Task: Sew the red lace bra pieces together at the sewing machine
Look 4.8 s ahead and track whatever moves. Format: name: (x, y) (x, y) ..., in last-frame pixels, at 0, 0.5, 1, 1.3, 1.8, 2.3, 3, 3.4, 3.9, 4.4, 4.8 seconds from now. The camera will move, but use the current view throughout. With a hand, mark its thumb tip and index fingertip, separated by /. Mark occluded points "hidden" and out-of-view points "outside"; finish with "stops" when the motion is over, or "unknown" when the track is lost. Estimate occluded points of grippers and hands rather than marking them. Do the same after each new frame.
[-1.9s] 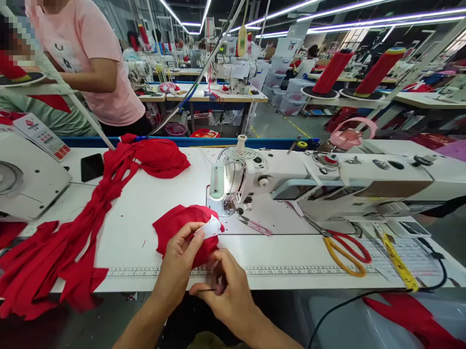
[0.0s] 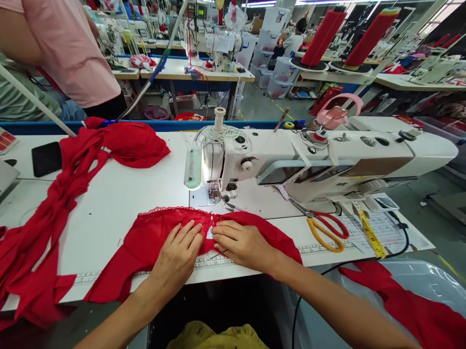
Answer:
red lace bra piece: (204, 238) (204, 234) (207, 234) (208, 234) (207, 234) (204, 234) (207, 234) (208, 231) (209, 230) stops
thin metal awl: (218, 254) (216, 248) (217, 247) (219, 247) (217, 247) (227, 244) hidden hidden hidden (221, 234) (221, 233)
left hand: (190, 243)/(205, 235) (203, 227)/(203, 228) (205, 225)/(203, 231) (203, 224)/(202, 232) (201, 225)/(202, 226) (199, 253)/(206, 240) (208, 236)/(208, 219) (205, 236)/(209, 216) (207, 236)/(210, 217) (202, 232)/(211, 225) (202, 233)/(213, 221)
right hand: (216, 243)/(212, 242) (216, 236)/(212, 231) (216, 236)/(213, 230) (217, 236)/(213, 229) (218, 237)/(212, 231) (220, 230)/(214, 231) (216, 240)/(215, 222) (218, 239)/(217, 220) (222, 238)/(219, 219) (218, 233)/(216, 220) (218, 234)/(216, 218)

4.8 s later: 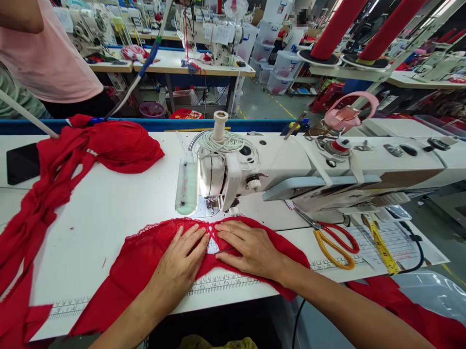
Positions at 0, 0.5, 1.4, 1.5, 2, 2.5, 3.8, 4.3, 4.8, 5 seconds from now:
left hand: (199, 252)/(211, 237) (199, 252)/(211, 241) (190, 253)/(200, 254) (185, 255)/(202, 250) (184, 257)/(207, 248) (202, 258)/(207, 237) (194, 269)/(212, 260) (190, 271)/(212, 261) (193, 271)/(208, 254) (193, 271)/(208, 254)

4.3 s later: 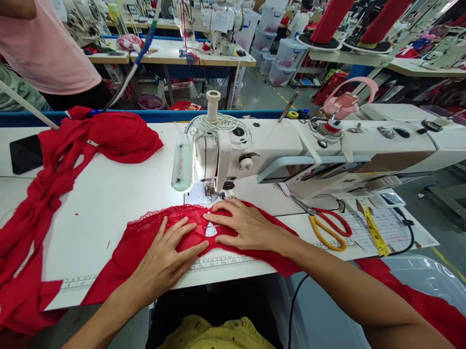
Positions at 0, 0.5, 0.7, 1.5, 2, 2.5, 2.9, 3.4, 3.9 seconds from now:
red lace bra piece: (202, 231) (202, 230) (202, 230) (203, 234) (203, 233) (203, 236) (201, 240) (212, 245) (235, 269)
thin metal awl: hidden hidden hidden hidden (215, 233) (216, 235) (221, 222) (230, 217) (253, 238)
left hand: (189, 252)/(209, 243) (192, 252)/(206, 236) (192, 251)/(206, 236) (196, 236)/(205, 231) (191, 238)/(204, 231) (185, 242)/(205, 233) (190, 219)/(180, 199) (197, 287)/(199, 277) (211, 246)/(213, 236)
right hand: (217, 238)/(205, 218) (217, 240)/(205, 217) (217, 241)/(205, 216) (216, 232)/(210, 230) (217, 232)/(205, 222) (220, 230)/(206, 224) (226, 217)/(217, 203) (224, 216)/(215, 217) (248, 235)/(230, 235)

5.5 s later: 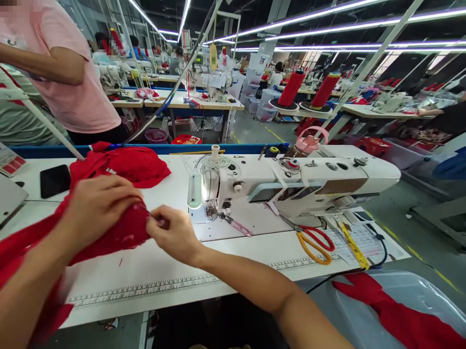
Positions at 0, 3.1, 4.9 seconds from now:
red lace bra piece: (120, 228) (149, 237) (158, 222)
thin metal awl: (154, 218) hidden (216, 251)
left hand: (147, 200)/(154, 205) (192, 235)/(197, 233) unknown

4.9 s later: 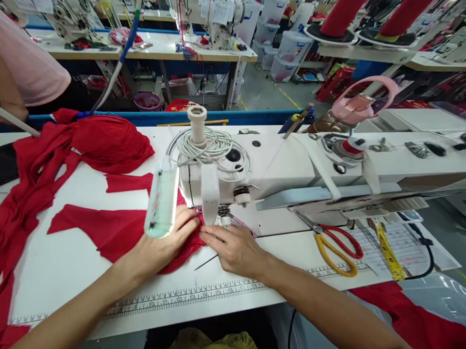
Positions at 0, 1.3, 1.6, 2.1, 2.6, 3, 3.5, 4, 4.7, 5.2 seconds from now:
right hand: (220, 241)/(200, 234) (225, 230)/(212, 222) (226, 230)/(212, 220) (226, 228)/(216, 222) (227, 230)/(215, 221) (230, 231)/(216, 220) (227, 232)/(214, 220) (227, 230)/(216, 218) (215, 232)/(205, 229) (218, 232)/(207, 230)

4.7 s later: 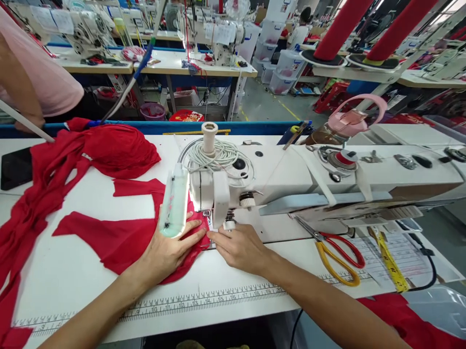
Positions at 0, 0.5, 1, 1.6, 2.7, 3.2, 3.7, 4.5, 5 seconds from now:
red lace bra piece: (135, 239) (132, 231) (132, 227) (136, 230) (135, 228) (135, 227) (134, 224) (133, 220) (133, 215)
right hand: (218, 237)/(209, 234) (221, 237)/(210, 235) (217, 233)/(207, 229) (216, 238)/(211, 237) (217, 238)/(213, 239) (215, 239)/(210, 236) (220, 237)/(212, 237) (220, 235)/(218, 240) (223, 237)/(225, 248)

